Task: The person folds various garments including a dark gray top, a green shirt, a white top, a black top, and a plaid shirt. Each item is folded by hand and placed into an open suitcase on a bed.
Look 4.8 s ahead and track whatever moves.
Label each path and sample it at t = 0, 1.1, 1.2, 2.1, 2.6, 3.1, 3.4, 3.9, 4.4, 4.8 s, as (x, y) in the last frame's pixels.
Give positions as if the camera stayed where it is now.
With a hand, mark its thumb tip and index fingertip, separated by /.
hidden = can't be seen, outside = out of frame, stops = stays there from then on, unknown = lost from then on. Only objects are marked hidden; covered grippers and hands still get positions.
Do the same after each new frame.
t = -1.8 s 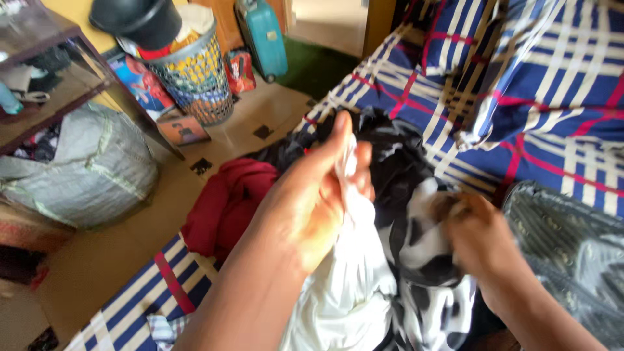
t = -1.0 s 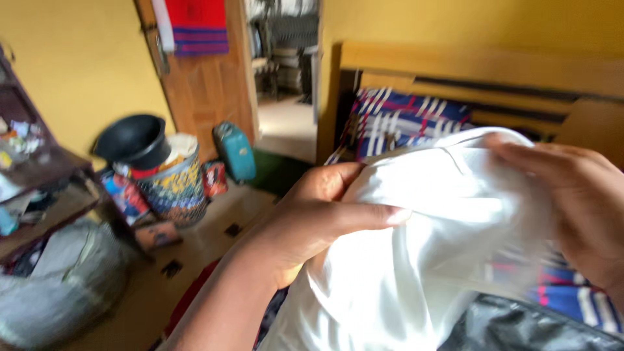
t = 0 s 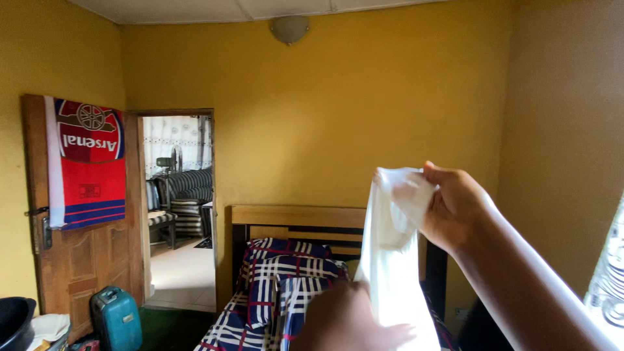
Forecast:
white top: (395, 253) (380, 271) (383, 267) (415, 299) (401, 299) (390, 279) (409, 296) (459, 263) (418, 325) (403, 319)
left hand: (399, 327)/(363, 299) (399, 281)/(375, 232) (382, 256)/(387, 253) (341, 224)/(355, 234) (339, 245)/(353, 263) (409, 230)/(427, 220) (390, 211)/(404, 215) (397, 133)/(415, 138) (404, 248)/(421, 240) (360, 271)/(372, 248)
right hand: (428, 165)/(401, 171) (419, 218)/(400, 228) (424, 216)/(416, 229) (520, 249)/(475, 239) (464, 232)/(444, 245) (437, 218)/(389, 220) (416, 241)/(417, 222) outside/(456, 315) (412, 298)/(413, 282) (409, 279)/(407, 277)

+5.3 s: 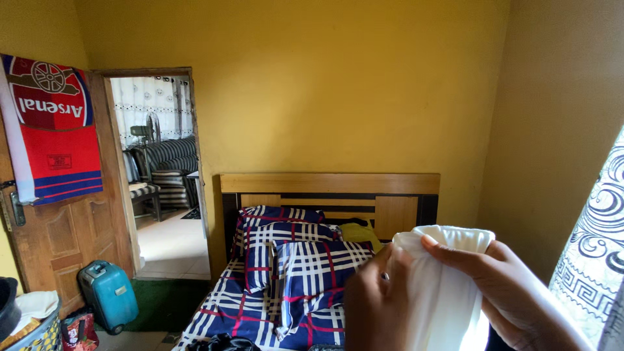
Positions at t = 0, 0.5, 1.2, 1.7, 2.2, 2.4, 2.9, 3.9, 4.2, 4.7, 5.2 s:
white top: (441, 292) (432, 293) (407, 303) (430, 263) (419, 297) (434, 312) (439, 287) (409, 294) (383, 276) (422, 259) (435, 268)
left hand: (397, 256)/(394, 252) (399, 266)/(407, 269) (409, 266)/(399, 273) (431, 180)/(407, 194) (371, 207)/(346, 217) (465, 273)/(452, 230) (456, 324)/(433, 258) (387, 237)/(386, 253) (346, 222)/(350, 228) (363, 206)/(382, 221) (391, 203)/(376, 206)
right hand: (431, 241)/(424, 242) (436, 232)/(420, 239) (430, 246)/(421, 286) (429, 319)/(406, 283) (444, 295)/(438, 264) (451, 284)/(434, 253) (448, 229)/(430, 239) (411, 245)/(410, 247) (446, 228)/(446, 248) (490, 254)/(436, 237) (501, 255)/(445, 240)

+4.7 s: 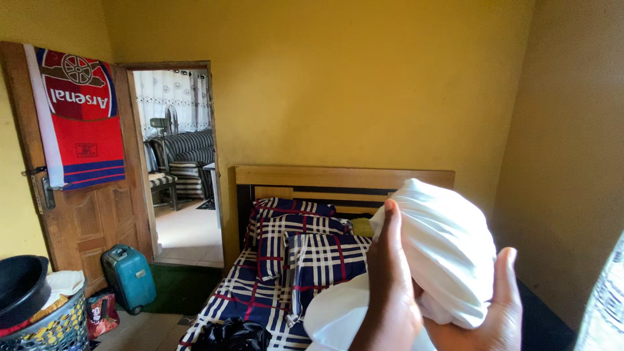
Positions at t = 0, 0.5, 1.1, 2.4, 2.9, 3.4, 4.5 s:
white top: (441, 255) (456, 265) (426, 268) (441, 272) (407, 268) (424, 279) (402, 280)
left hand: (382, 200)/(400, 217) (413, 197)/(396, 200) (412, 235)/(400, 233) (378, 232)/(386, 251) (365, 221)/(384, 230) (371, 243)/(380, 252) (367, 243)/(381, 253)
right hand: (513, 252)/(455, 234) (526, 253)/(465, 237) (489, 221)/(440, 245) (508, 238)/(473, 233) (455, 237)/(431, 228) (451, 261)/(424, 257) (483, 215)/(486, 226)

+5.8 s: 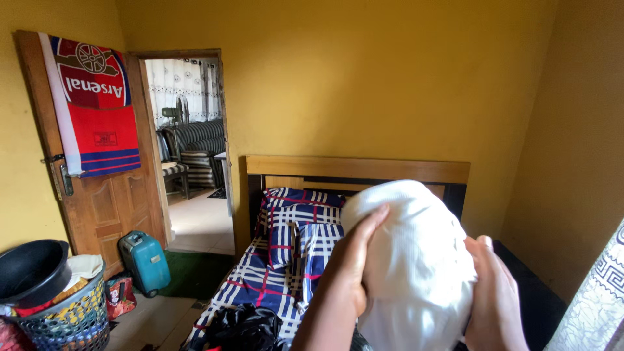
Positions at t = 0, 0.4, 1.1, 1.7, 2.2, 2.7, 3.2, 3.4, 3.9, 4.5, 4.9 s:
white top: (411, 263) (395, 219) (426, 242) (394, 240) (398, 258) (387, 284) (418, 339) outside outside outside outside
left hand: (386, 209)/(381, 218) (368, 210)/(351, 200) (399, 212)/(355, 189) (357, 191)/(359, 205) (363, 208)/(361, 228) (353, 232)/(355, 253) (384, 282)/(389, 294) (421, 307)/(426, 316) outside outside outside
right hand: (487, 235)/(463, 240) (452, 221)/(403, 216) (450, 218)/(446, 204) (423, 197)/(390, 204) (422, 222)/(397, 224) (417, 243)/(389, 245) (451, 302)/(422, 302) (497, 336)/(470, 336) outside outside outside

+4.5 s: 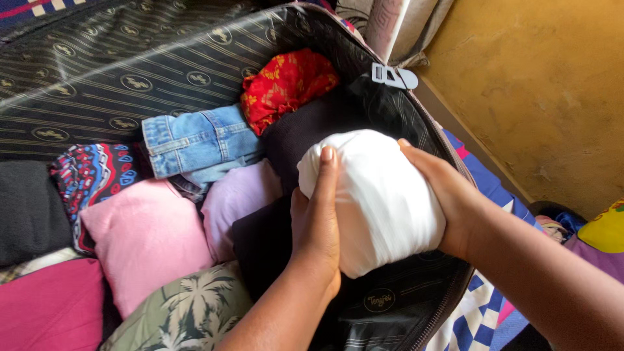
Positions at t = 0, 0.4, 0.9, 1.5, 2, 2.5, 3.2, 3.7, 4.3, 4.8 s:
white top: (375, 200) (372, 190) (358, 188) (356, 182) (365, 186) (379, 211) hidden hidden hidden hidden
left hand: (329, 147)/(333, 163) (343, 159)/(321, 175) (356, 175)/(367, 171) (337, 172)/(350, 168) (351, 160)/(365, 166) (357, 241)/(343, 167) (163, 184)/(42, 120) outside outside outside
right hand: (400, 136)/(367, 163) (410, 197)/(398, 176) (381, 220)/(401, 166) (371, 230)/(376, 144) (369, 243)/(378, 150) (382, 252)/(379, 173) (138, 192)/(138, 108) outside outside outside

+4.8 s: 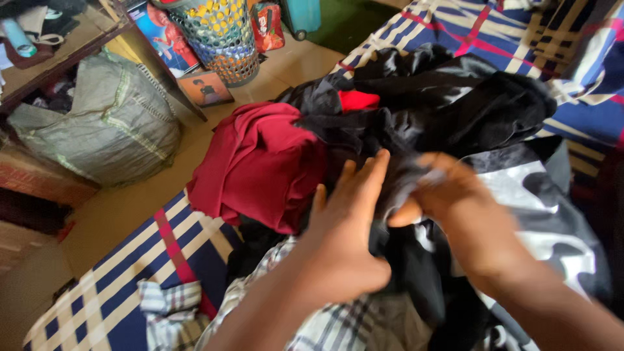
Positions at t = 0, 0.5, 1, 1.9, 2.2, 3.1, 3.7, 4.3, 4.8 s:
dark gray top: (402, 185) outside hidden hidden hidden hidden hidden hidden hidden
left hand: (380, 262)/(376, 158) (503, 184)/(451, 114) unknown

